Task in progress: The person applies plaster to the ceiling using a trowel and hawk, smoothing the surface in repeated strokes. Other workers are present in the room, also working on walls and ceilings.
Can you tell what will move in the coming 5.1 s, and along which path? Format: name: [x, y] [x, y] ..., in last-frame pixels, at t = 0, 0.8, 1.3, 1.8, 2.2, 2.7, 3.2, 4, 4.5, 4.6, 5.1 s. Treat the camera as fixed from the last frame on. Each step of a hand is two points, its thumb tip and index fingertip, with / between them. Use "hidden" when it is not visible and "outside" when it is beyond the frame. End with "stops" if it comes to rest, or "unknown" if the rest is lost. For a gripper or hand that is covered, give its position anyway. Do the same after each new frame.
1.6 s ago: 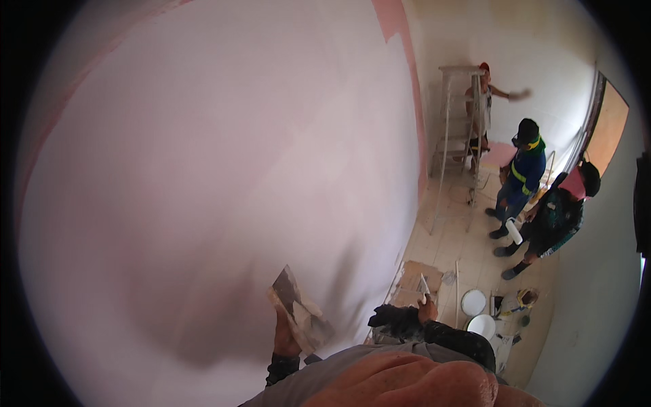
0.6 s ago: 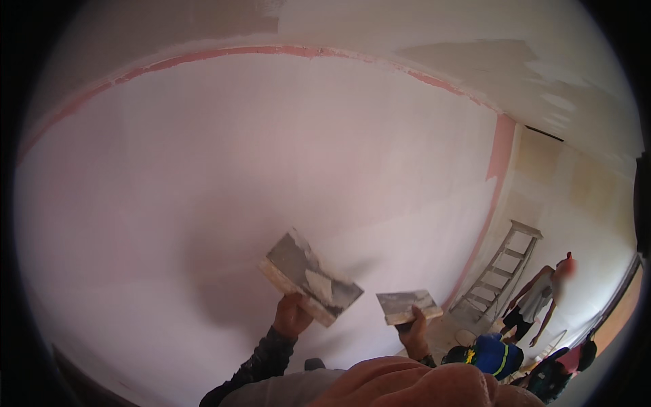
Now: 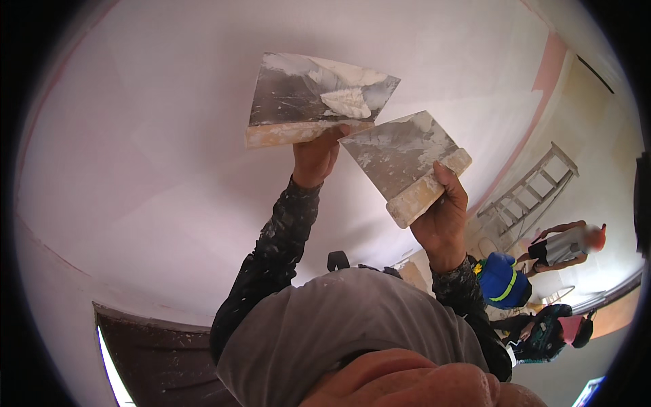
wide steel plaster scraper with wooden grip: [319, 99] [348, 148] [363, 161] [349, 138] [299, 121] [276, 170] [257, 201] [250, 217] [187, 215] [200, 233] [233, 287]
wide steel plaster scraper with wooden grip: [407, 165] [413, 159] [395, 187] [432, 202] [402, 178] [333, 168] outside outside outside outside outside
left hand: [339, 136]/[328, 110] [357, 155]/[364, 140] [348, 149]/[362, 152] [329, 147]/[339, 140] [313, 150]/[311, 155] [306, 165]/[306, 148] [267, 214]/[258, 197] [258, 231]/[246, 216] [194, 232]/[179, 212] [209, 252]/[195, 237] [244, 300]/[237, 299]
right hand: [440, 165]/[420, 151] [436, 163]/[423, 146] [393, 186]/[390, 167] [426, 221]/[428, 207] [417, 186]/[405, 175] [358, 161]/[348, 148] outside outside outside outside outside

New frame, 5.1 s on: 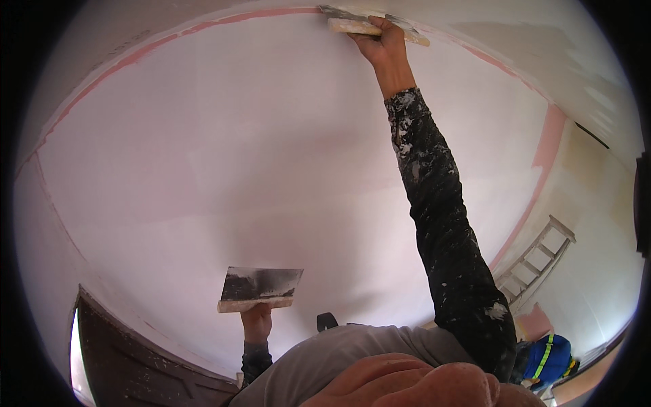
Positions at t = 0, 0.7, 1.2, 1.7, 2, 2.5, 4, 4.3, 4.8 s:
wide steel plaster scraper with wooden grip: [259, 288] [280, 375] outside outside outside [296, 398] outside [182, 352] [118, 267]
wide steel plaster scraper with wooden grip: [372, 24] [534, 138] [523, 98] hidden hidden hidden [530, 324] [72, 227] [51, 239]
left hand: [267, 305]/[260, 302] [289, 388]/[288, 393] outside outside outside outside outside [186, 365]/[184, 362] [120, 278]/[120, 278]
right hand: [376, 16]/[365, 11] [571, 164]/[543, 89] [570, 92]/[518, 28] unknown

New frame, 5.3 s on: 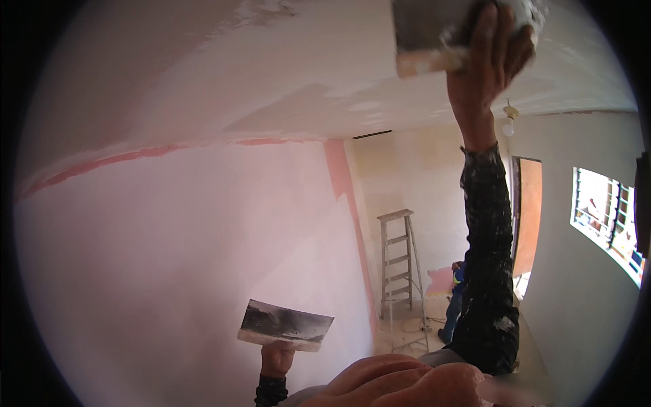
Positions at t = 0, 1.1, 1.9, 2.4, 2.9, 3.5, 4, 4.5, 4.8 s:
wide steel plaster scraper with wooden grip: [285, 326] [266, 278] [330, 215] [328, 227] [321, 226] [401, 246] [414, 167] [327, 200] [344, 251]
wide steel plaster scraper with wooden grip: [458, 31] [247, 82] [350, 213] [341, 221] [418, 133] [451, 24] [412, 57] [376, 193] [365, 179]
left hand: [283, 341]/[282, 337] [273, 293]/[272, 294] [327, 223]/[333, 221] [322, 223]/[327, 222] [308, 220]/[317, 221] [381, 246]/[389, 241] [403, 156]/[406, 162] [315, 192]/[323, 193] [332, 247]/[335, 247]
right hand: [441, 35]/[479, 7] [260, 91]/[258, 73] [353, 216]/[346, 210] [351, 224]/[340, 220] [406, 144]/[413, 140] [443, 31]/[468, 18] [423, 82]/[423, 59] [380, 193]/[377, 194] [372, 177]/[363, 178]

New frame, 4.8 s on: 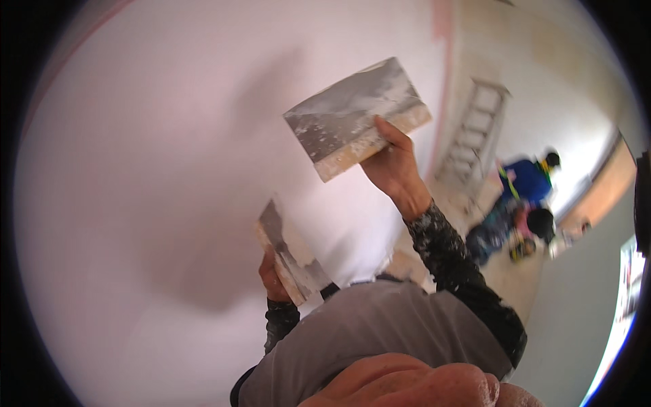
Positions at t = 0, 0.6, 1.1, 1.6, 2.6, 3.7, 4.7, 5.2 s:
wide steel plaster scraper with wooden grip: [291, 251] [369, 299] [319, 259] [276, 211] [222, 163] [222, 233] [235, 208] [235, 195]
wide steel plaster scraper with wooden grip: [357, 117] [357, 141] [424, 174] [260, 128] [240, 128] [239, 76] [265, 45] [279, 31]
left hand: [264, 250]/[281, 234] [355, 306]/[361, 292] [295, 261]/[304, 250] [264, 212]/[272, 206] [226, 163]/[221, 157] [222, 240]/[215, 235] [233, 213]/[227, 210] [233, 199]/[224, 198]
right hand: [374, 119]/[358, 109] [384, 135]/[348, 121] [398, 163]/[346, 143] [269, 123]/[264, 116] [245, 120]/[240, 118] [238, 71]/[233, 67] [262, 38]/[257, 41] [266, 35]/[266, 33]

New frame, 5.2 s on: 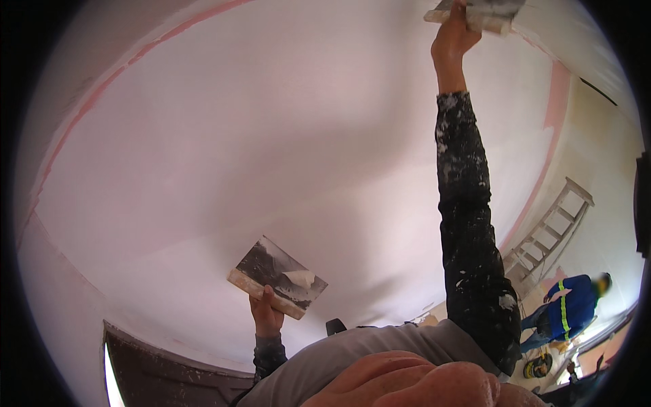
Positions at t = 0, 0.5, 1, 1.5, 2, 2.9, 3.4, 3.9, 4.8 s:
wide steel plaster scraper with wooden grip: [277, 277] [332, 205] [346, 223] [326, 229] [332, 223] [326, 224] [332, 229] [290, 161] [360, 156]
wide steel plaster scraper with wooden grip: [478, 12] outside [519, 40] [552, 87] [528, 65] [426, 11] [555, 86] [366, 3] [454, 116]
left hand: [269, 287]/[259, 269] [321, 214]/[312, 191] [337, 229]/[331, 210] [315, 234]/[309, 217] [316, 230]/[314, 212] [308, 230]/[312, 214] [316, 234]/[319, 219] [271, 161]/[280, 154] [352, 154]/[355, 151]
right hand: [450, 7]/[451, 4] outside [546, 72]/[545, 70] [540, 72]/[540, 71] outside outside [556, 74]/[555, 72] outside [458, 114]/[458, 108]

